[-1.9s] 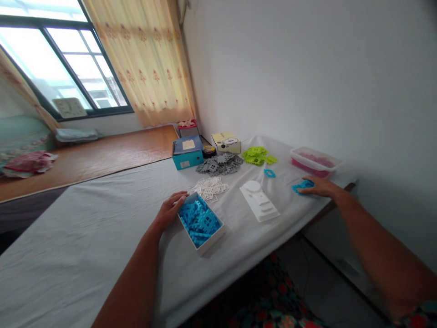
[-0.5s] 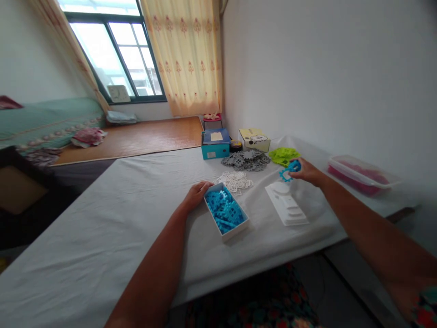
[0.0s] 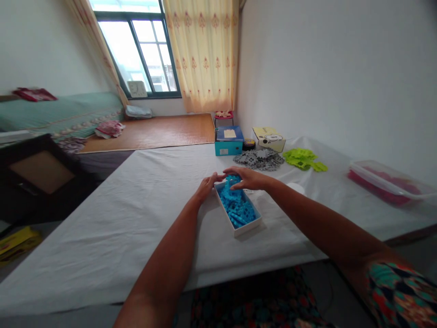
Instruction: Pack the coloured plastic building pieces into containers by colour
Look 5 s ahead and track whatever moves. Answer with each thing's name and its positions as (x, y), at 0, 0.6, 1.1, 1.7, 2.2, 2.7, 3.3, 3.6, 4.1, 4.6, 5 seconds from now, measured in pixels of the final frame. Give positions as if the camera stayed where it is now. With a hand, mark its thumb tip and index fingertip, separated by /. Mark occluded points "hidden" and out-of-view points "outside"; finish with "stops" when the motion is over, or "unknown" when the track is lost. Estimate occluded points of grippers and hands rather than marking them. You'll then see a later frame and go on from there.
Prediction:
small white box base: (238, 209) (238, 209) (238, 209) (238, 210) (237, 210) (234, 215) (226, 230) (221, 232) (234, 216) (241, 211) (241, 211)
white embossed box lid: (296, 190) (296, 190) (296, 190) (296, 190) (294, 200) (233, 194) (226, 203) (227, 205) (238, 198) (267, 176) (262, 180)
handful of blue plastic pieces: (232, 185) (235, 205) hidden hidden hidden hidden hidden hidden hidden hidden hidden
left hand: (216, 173)/(225, 177) (221, 175)/(229, 180) (223, 176)/(229, 180) (230, 184)/(233, 181) (230, 182)/(232, 180) (212, 169)/(226, 174) (217, 172)/(229, 180) (215, 170)/(227, 179) (219, 172)/(231, 176) (228, 175)/(234, 176) (230, 182)/(232, 176)
right hand: (231, 192)/(222, 175) (236, 191)/(229, 181) (243, 210)/(233, 214) (242, 196)/(233, 186) (290, 208)/(295, 187) (234, 201)/(231, 179) (220, 212)/(221, 187) (218, 231)/(229, 189) (242, 222)/(241, 191) (279, 180)/(272, 171) (273, 185)/(268, 176)

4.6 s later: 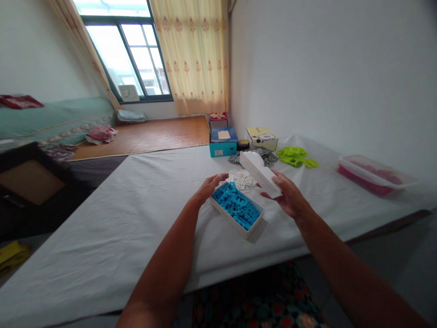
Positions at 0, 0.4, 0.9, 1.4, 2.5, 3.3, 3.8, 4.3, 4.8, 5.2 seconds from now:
small white box base: (237, 210) (238, 210) (238, 210) (229, 216) (227, 214) (319, 145) (319, 148) (320, 151) stops
white embossed box lid: (260, 174) (256, 178) (256, 178) (233, 200) (229, 202) (323, 135) (321, 139) (320, 143) (319, 146) (319, 146)
left hand: (223, 176)/(229, 176) (225, 181)/(228, 176) (227, 186)/(229, 184) (216, 173)/(225, 177) (219, 173)/(228, 179) (225, 177)/(228, 182) (223, 176)/(228, 182) (223, 177)/(229, 184) stops
right hand: (272, 178)/(265, 169) (267, 183)/(262, 174) (267, 187)/(263, 175) (239, 215)/(239, 193) (232, 227)/(234, 192) (323, 144)/(331, 129) unknown

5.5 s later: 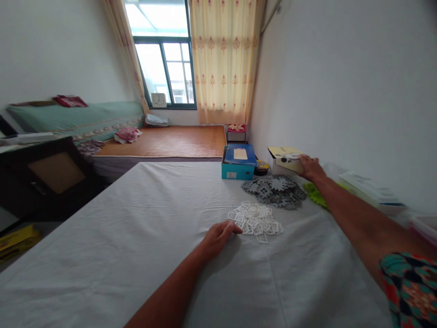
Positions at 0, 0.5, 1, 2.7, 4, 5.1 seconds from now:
white cardboard shoebox base: (285, 168) (272, 179) (226, 242) (242, 244) (232, 265) (232, 265)
yellow cartoon shoebox lid: (287, 157) (281, 162) (232, 203) (191, 191) stops
handful of lime green plastic pieces: hidden hidden hidden hidden (323, 191) (343, 183)
left hand: (236, 223)/(243, 235) (226, 214)/(232, 212) (197, 205)/(204, 207) (209, 224)/(216, 218) (198, 216)/(200, 212) (197, 218)/(203, 214)
right hand: (299, 172)/(299, 157) (301, 192)/(306, 168) (257, 246)/(255, 219) (272, 222)/(266, 210) (324, 203)/(315, 186) (337, 187)/(339, 173)

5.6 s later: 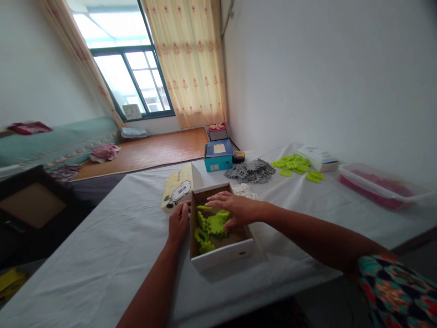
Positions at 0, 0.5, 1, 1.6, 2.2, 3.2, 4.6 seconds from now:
handful of lime green plastic pieces: hidden hidden (294, 168) (298, 174) (296, 174) (219, 204) hidden
right hand: (223, 227)/(206, 205) (280, 166)/(284, 151) (290, 171)/(286, 160) (296, 180)/(289, 166) (296, 177)/(291, 167) (218, 203)/(207, 182) (288, 180)/(283, 167)

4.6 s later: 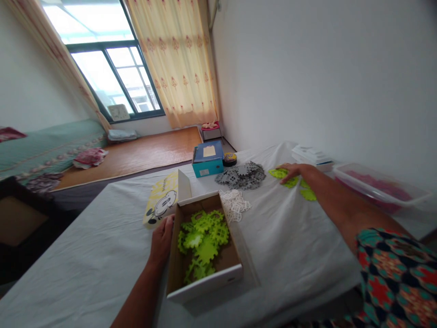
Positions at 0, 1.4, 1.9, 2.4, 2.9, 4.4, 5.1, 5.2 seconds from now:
handful of lime green plastic pieces: (285, 176) (249, 170) hidden hidden hidden hidden hidden hidden
handful of lime green plastic pieces: hidden hidden (295, 187) (290, 176) (286, 177) (309, 184) hidden hidden
left hand: (172, 218)/(179, 217) (173, 219)/(182, 218) (172, 221)/(181, 219) (173, 219)/(180, 219) (173, 219)/(182, 220) (174, 220)/(181, 223) (149, 224)/(153, 216) (145, 224)/(144, 215)
right hand: (282, 184)/(277, 169) (250, 177)/(242, 165) (232, 191)/(227, 177) (290, 185)/(283, 171) (274, 173)/(275, 167) (303, 187)/(301, 178) (189, 213)/(187, 200) (181, 201)/(185, 192)

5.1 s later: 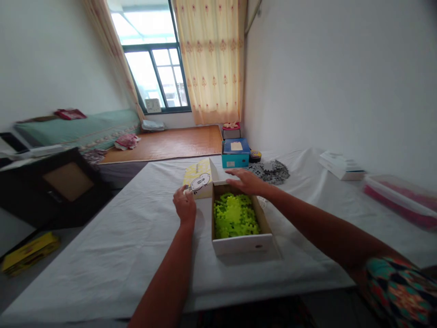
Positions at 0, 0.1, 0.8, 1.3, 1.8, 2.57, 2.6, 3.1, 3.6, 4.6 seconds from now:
white cardboard shoebox base: (239, 219) (239, 219) (239, 219) (239, 219) (239, 219) (257, 205) (259, 202) (306, 156) (306, 158) (304, 161)
yellow cartoon shoebox lid: (198, 179) (197, 180) (187, 173) (227, 183) (233, 212) (249, 183) (252, 181) (306, 145) (306, 148) (305, 152)
left hand: (188, 192)/(190, 187) (184, 192)/(182, 186) (177, 186)/(173, 184) (201, 201)/(199, 194) (204, 230)/(203, 225) (237, 204)/(234, 196) (239, 200)/(236, 192) (228, 187)/(228, 183) (224, 187)/(226, 185) (226, 190)/(229, 188)
right hand: (227, 185)/(223, 177) (219, 177)/(219, 172) (194, 168)/(195, 163) (257, 192)/(249, 173) (271, 227)/(261, 213) (286, 197)/(281, 180) (291, 193)/(285, 178) (330, 148)/(331, 148) unknown

